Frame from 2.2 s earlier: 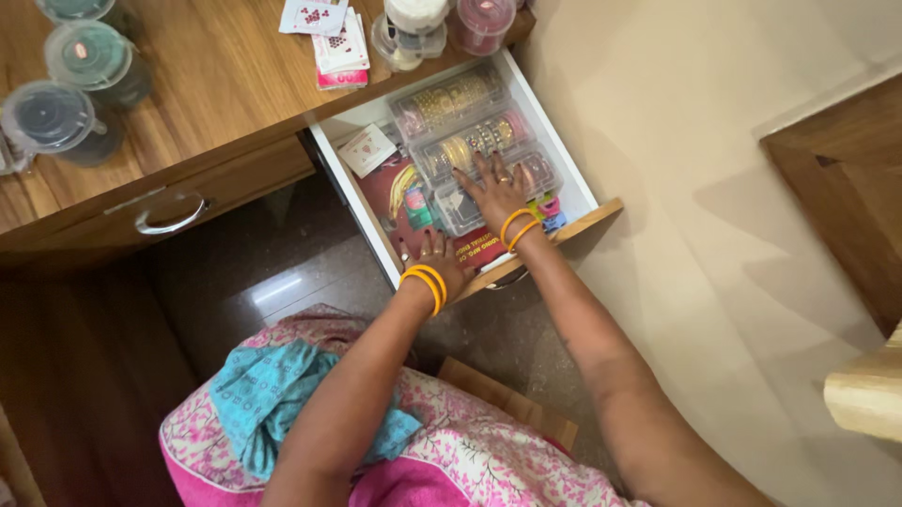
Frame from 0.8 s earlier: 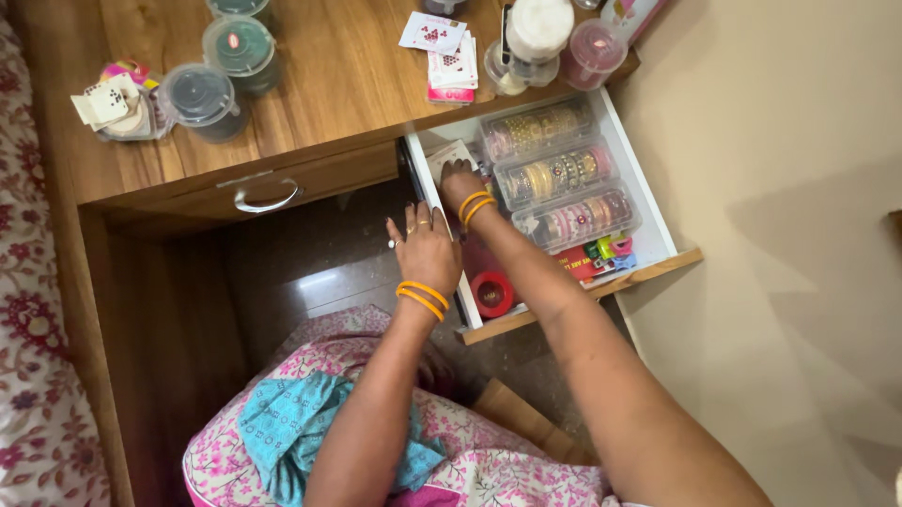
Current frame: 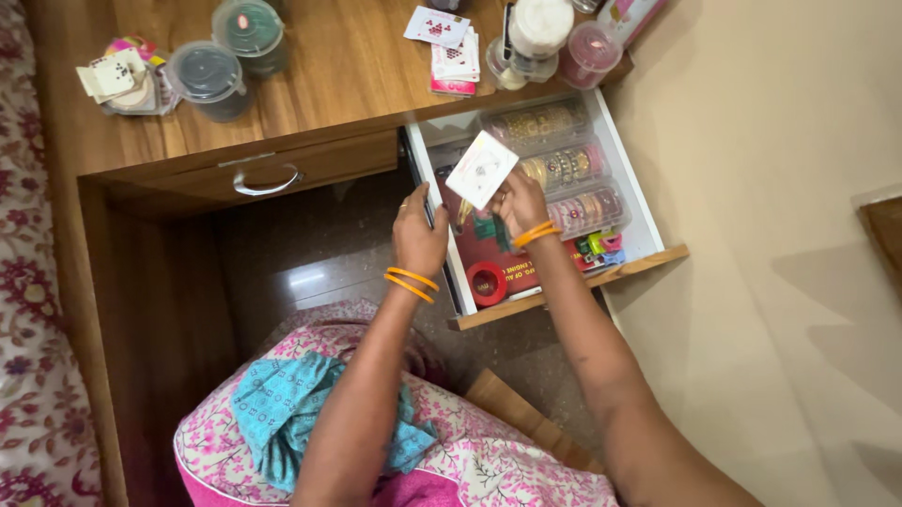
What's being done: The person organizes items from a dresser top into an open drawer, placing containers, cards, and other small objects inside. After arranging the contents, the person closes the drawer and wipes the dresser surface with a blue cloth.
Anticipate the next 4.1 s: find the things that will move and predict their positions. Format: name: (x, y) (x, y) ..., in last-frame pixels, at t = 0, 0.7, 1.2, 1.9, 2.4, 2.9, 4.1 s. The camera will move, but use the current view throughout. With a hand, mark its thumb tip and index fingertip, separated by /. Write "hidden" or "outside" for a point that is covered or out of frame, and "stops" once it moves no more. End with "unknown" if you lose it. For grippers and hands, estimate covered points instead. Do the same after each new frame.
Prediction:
small white bindi card: (482, 169) (515, 179) (551, 160) stops
round tub of green bangles with pink sticker: (249, 34) (249, 34) (249, 34) (249, 34) (249, 34) (254, 30) (456, 152)
left hand: (440, 206)/(424, 182) (474, 212)/(466, 195) (473, 211)/(469, 192) (402, 179)/(375, 154) (350, 181)/(319, 164) (348, 177)/(318, 161) (449, 240)/(443, 198)
right hand: (507, 168)/(493, 166) (531, 189)/(530, 181) (555, 160)/(565, 142) (397, 150)/(391, 121) (270, 88)/(264, 22) (262, 61)/(280, 37) (450, 176)/(472, 164)

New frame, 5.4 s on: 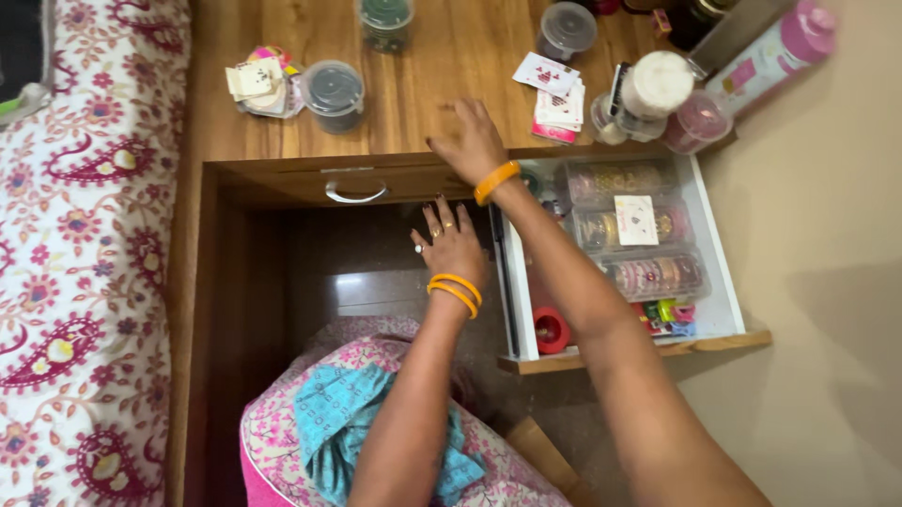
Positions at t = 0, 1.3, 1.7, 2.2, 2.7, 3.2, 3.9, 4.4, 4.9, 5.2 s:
round tub of green bangles: (385, 21) (469, 120) (558, 204) (533, 178) (536, 182) (543, 207) (529, 231) stops
round tub of dark blue bangles: (334, 94) (334, 94) (334, 94) (334, 94) (334, 94) (334, 94) (334, 94) (334, 94) (323, 93) (359, 105)
left hand: (484, 257)/(457, 209) (485, 245)/(476, 200) (522, 297)/(513, 240) (524, 295)/(512, 237) (528, 296)/(512, 236) (526, 293)/(511, 234) (525, 291)/(511, 234) (490, 257)/(473, 210) stops
right hand: (435, 141)/(444, 107) (459, 151)/(469, 97) (543, 220)/(570, 182) (523, 204)/(538, 166) (527, 198)/(549, 179) (529, 224)/(557, 208) (521, 254)/(535, 229) (483, 207)/(491, 174) (318, 126)/(327, 64) (352, 126)/(372, 82)

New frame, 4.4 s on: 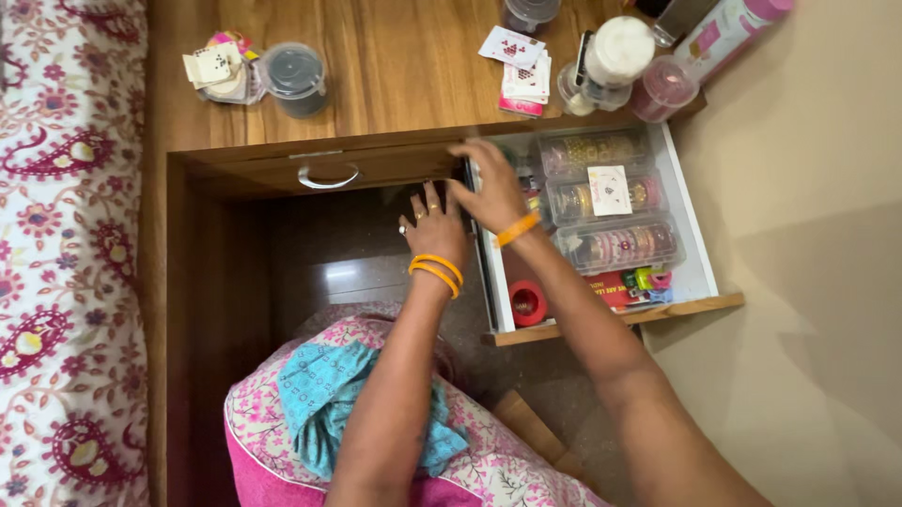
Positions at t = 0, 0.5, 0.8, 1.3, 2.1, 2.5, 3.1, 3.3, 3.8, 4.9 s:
round tub of dark blue bangles: (295, 77) (286, 75) (323, 85) (540, 189) (505, 153) stops
round tub of pink bangles: (664, 89) (664, 89) (664, 89) (664, 89) (664, 89) (664, 89) (664, 89) (664, 89) (669, 99) (518, 254)
left hand: (467, 234)/(447, 187) (466, 230)/(444, 194) (468, 228)/(448, 193) (491, 271)/(478, 216) (502, 275)/(490, 217) stops
right hand: (453, 183)/(459, 149) (284, 109)/(287, 45) (317, 107)/(335, 61) (528, 210)/(555, 176) (493, 176)/(516, 141) (492, 176)/(511, 141) (555, 161)/(571, 137) (629, 116)/(677, 99) (638, 109)/(678, 100) (528, 261)/(529, 228)

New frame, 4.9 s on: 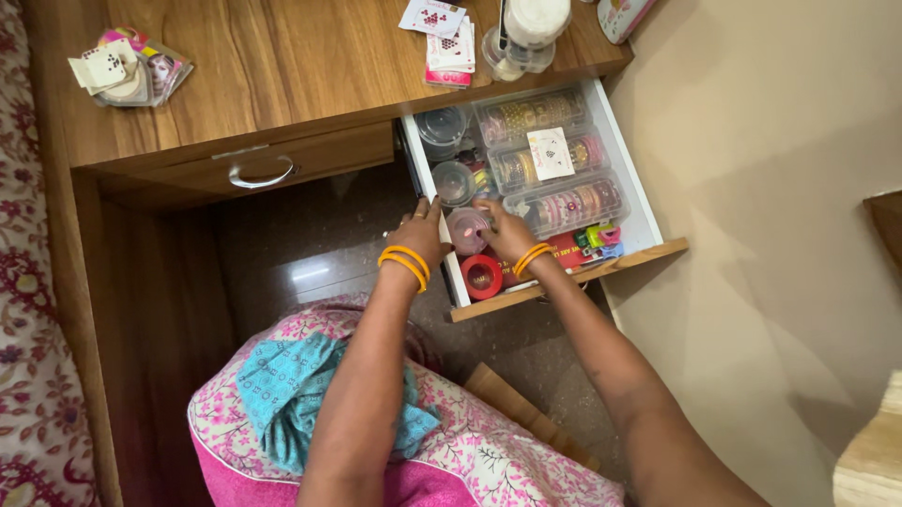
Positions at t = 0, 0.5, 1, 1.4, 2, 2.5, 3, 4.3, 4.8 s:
round tub of dark purple bangles: outside outside outside outside (449, 59) (461, 177) stops
left hand: (451, 252)/(435, 196) (452, 248)/(442, 197) (449, 237)/(437, 189) (449, 232)/(436, 182) (444, 239)/(428, 184) (451, 245)/(434, 190) (464, 237)/(447, 188) (462, 239)/(442, 187) (450, 243)/(429, 185)
right hand: (482, 235)/(479, 203) (476, 184)/(475, 170) outside outside (441, 97)/(476, 54) (455, 208)/(474, 178) (462, 205)/(471, 174) (498, 194)/(499, 152) (496, 182)/(499, 157)

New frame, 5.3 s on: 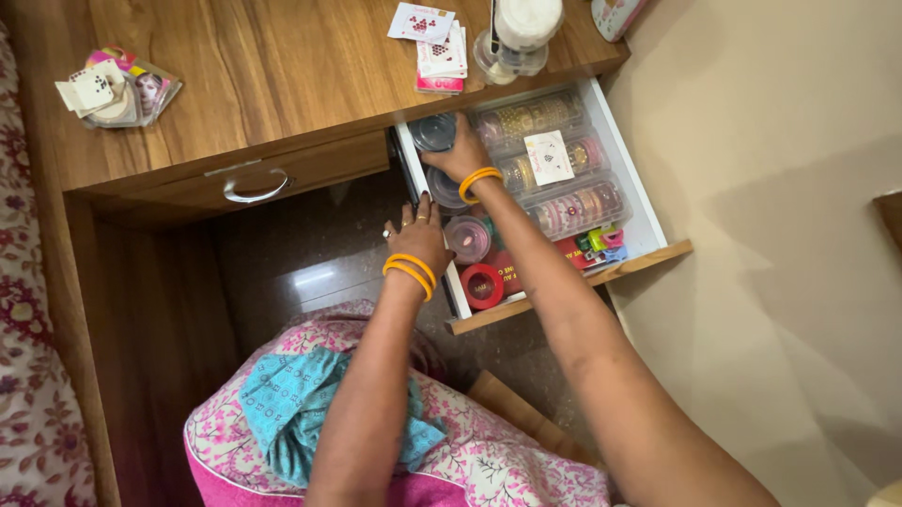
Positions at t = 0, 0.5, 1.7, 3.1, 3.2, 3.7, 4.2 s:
white drawer with wooden front: (531, 201) (531, 201) (531, 201) (531, 201) (531, 201) (531, 201) (525, 182)
round tub of dark blue bangles: (433, 131) (447, 142) (474, 154) (446, 182) (444, 182) (438, 180) (408, 150)
left hand: (452, 255)/(433, 199) (451, 257)/(431, 200) (457, 247)/(428, 194) (464, 247)/(426, 191) (461, 248)/(429, 191) (453, 234)/(417, 196) (449, 222)/(432, 231)
right hand: (425, 155)/(455, 109) (439, 159)/(473, 122) (474, 160)/(487, 151) (460, 162)/(468, 134) (459, 188)/(463, 151) (451, 209)/(447, 158) (473, 227)/(476, 213)

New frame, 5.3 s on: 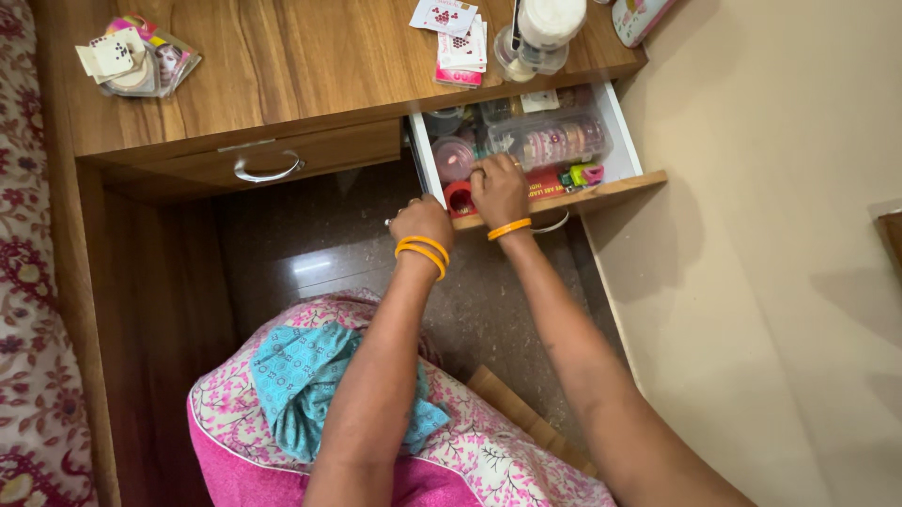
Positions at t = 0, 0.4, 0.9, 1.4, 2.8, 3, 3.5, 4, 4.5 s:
white drawer with wooden front: (519, 130) (516, 116) (527, 149) (542, 196) stops
white round container: (551, 18) (551, 18) (551, 18) (551, 18) (551, 18) (551, 18) (568, 23) (593, 231) (565, 259)
left hand: (443, 212)/(427, 208) (441, 207)/(425, 203) (452, 211)/(424, 191) (456, 225)/(431, 204) (458, 222)/(430, 198) (459, 218)/(430, 181) (459, 208)/(438, 167) (492, 242)/(488, 195) (482, 247)/(480, 205)
right hand: (480, 169)/(477, 168) (466, 162)/(465, 161) (477, 204)/(474, 203) (488, 249)/(485, 233) (498, 248)/(501, 241) (525, 128)/(551, 84) (545, 25)/outside (586, 240)/(598, 218) (557, 261)/(587, 245)

